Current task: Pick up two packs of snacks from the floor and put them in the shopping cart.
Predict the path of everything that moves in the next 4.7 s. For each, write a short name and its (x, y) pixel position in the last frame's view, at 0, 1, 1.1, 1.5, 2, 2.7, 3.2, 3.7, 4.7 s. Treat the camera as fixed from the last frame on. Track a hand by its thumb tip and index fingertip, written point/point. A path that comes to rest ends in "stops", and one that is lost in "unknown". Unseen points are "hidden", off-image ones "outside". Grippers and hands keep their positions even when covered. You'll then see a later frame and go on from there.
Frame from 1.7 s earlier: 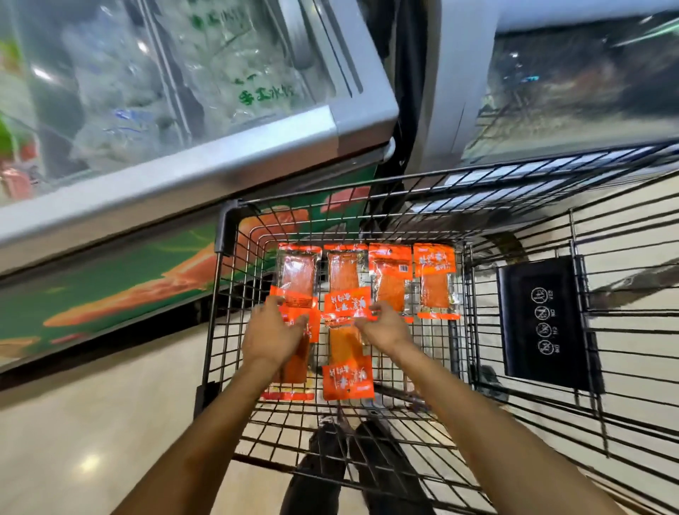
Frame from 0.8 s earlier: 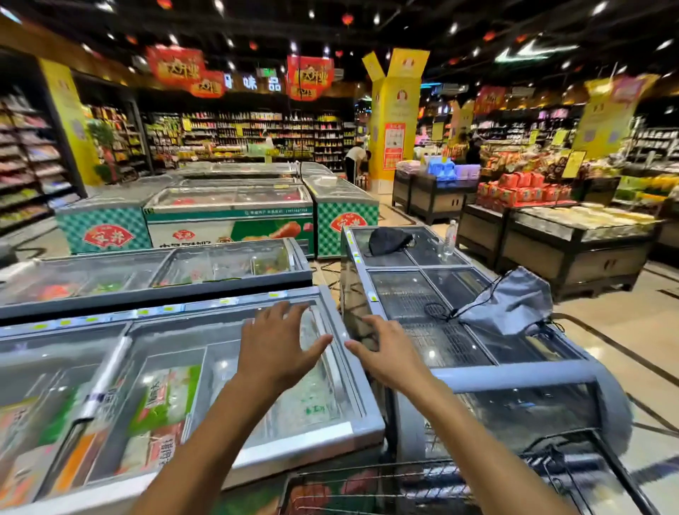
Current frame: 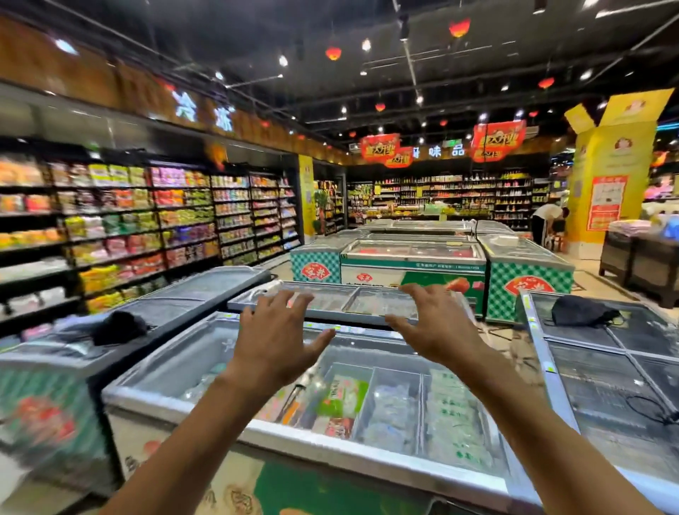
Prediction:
left hand: (335, 326)/(311, 297) outside outside unknown
right hand: (386, 314)/(402, 284) outside outside outside outside outside outside outside outside

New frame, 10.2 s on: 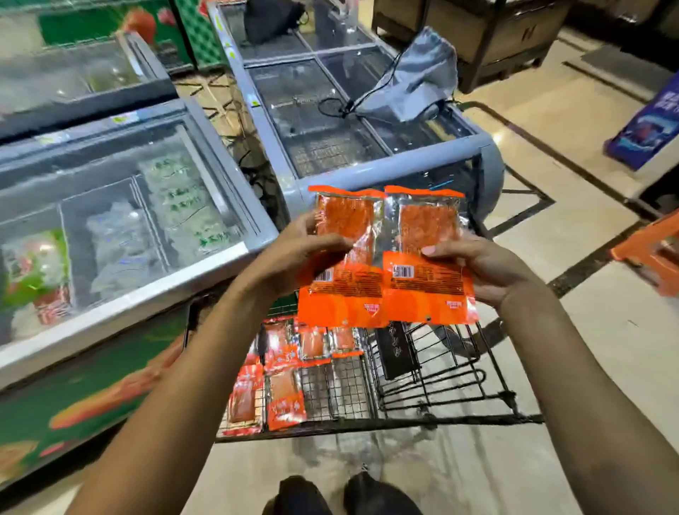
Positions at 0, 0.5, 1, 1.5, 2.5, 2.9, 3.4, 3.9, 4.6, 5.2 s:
orange snack pack: (343, 257) (317, 315) (315, 361) (314, 390) (309, 363) hidden hidden hidden hidden hidden
orange snack pack: (426, 256) (374, 304) (351, 353) (351, 379) (343, 359) hidden hidden hidden hidden hidden
left hand: (353, 246)/(350, 226) (319, 317)/(315, 303) (316, 360)/(314, 348) (309, 390)/(316, 375) (316, 295)/(293, 285) (288, 203)/(254, 179) (168, 43)/outside unknown
right hand: (424, 259)/(409, 235) (371, 311)/(367, 301) (350, 356)/(346, 350) (348, 385)/(346, 376) (336, 301)/(353, 294) (323, 210)/(342, 190) (252, 67)/(277, 18) outside unknown

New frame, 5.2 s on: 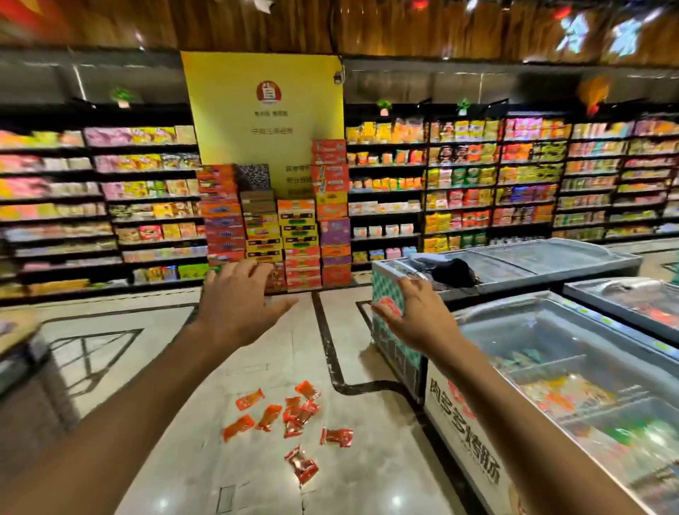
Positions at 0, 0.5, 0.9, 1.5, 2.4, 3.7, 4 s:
orange snack pack: hidden outside outside outside outside (159, 493) (176, 462)
orange snack pack: (238, 427) (238, 427) (238, 427) (238, 427) (238, 427) (235, 428) (225, 439)
left hand: (299, 293)/(271, 263) (156, 282)/(135, 260) (143, 306)/(126, 294) (133, 307)/(117, 303) (146, 408)/(131, 414) outside/(154, 499) (169, 484)/(174, 466)
right hand: (372, 302)/(395, 279) (217, 294)/(239, 271) (189, 310)/(205, 291) (175, 311)/(185, 299) (192, 380)/(195, 371) (227, 438)/(222, 431) (225, 437)/(223, 436)

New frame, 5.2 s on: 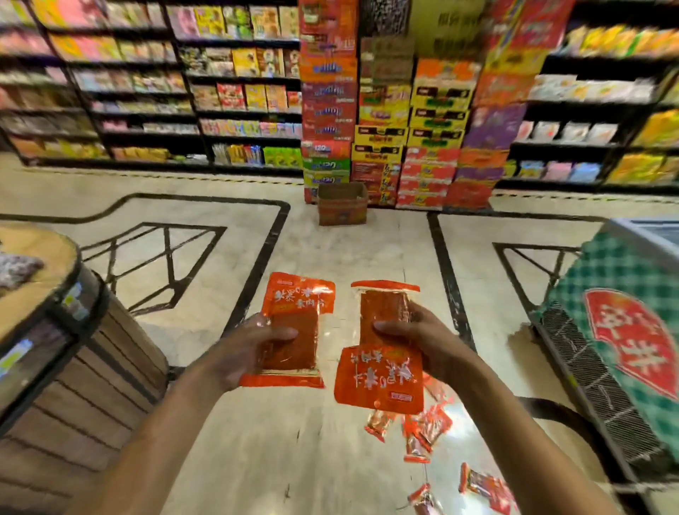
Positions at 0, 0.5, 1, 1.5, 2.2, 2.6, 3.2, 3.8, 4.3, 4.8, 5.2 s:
orange snack pack: (291, 330) (370, 352) outside hidden hidden hidden hidden hidden hidden hidden hidden
orange snack pack: (382, 346) (551, 449) hidden hidden hidden hidden hidden hidden hidden hidden hidden
left hand: (304, 333)/(300, 313) (394, 391)/(394, 323) unknown
right hand: (378, 329)/(375, 310) (558, 431)/(548, 396) unknown

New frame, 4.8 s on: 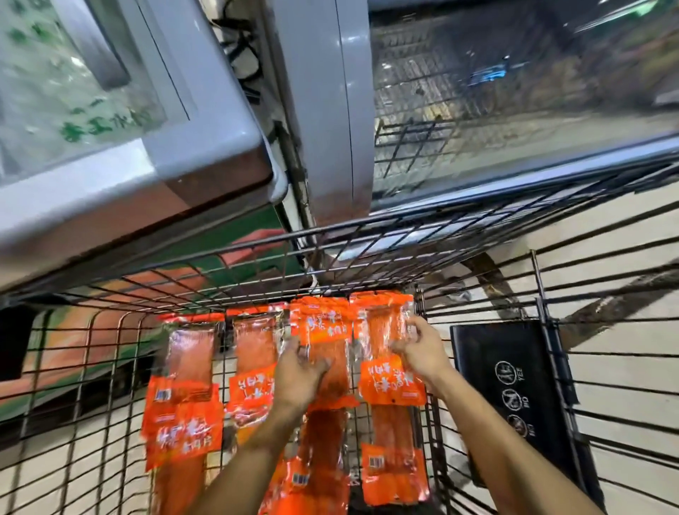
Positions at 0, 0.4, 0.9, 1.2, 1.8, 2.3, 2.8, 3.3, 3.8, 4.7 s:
orange snack pack: (324, 353) (330, 353) (333, 372) (333, 372) hidden hidden hidden hidden hidden hidden
orange snack pack: (387, 348) (388, 350) (398, 364) (398, 364) hidden hidden hidden hidden hidden hidden
left hand: (331, 364)/(309, 340) (334, 340)/(302, 314) (324, 347)/(245, 254) unknown
right hand: (393, 349)/(396, 331) (399, 332)/(412, 315) (442, 310)/(470, 261) unknown

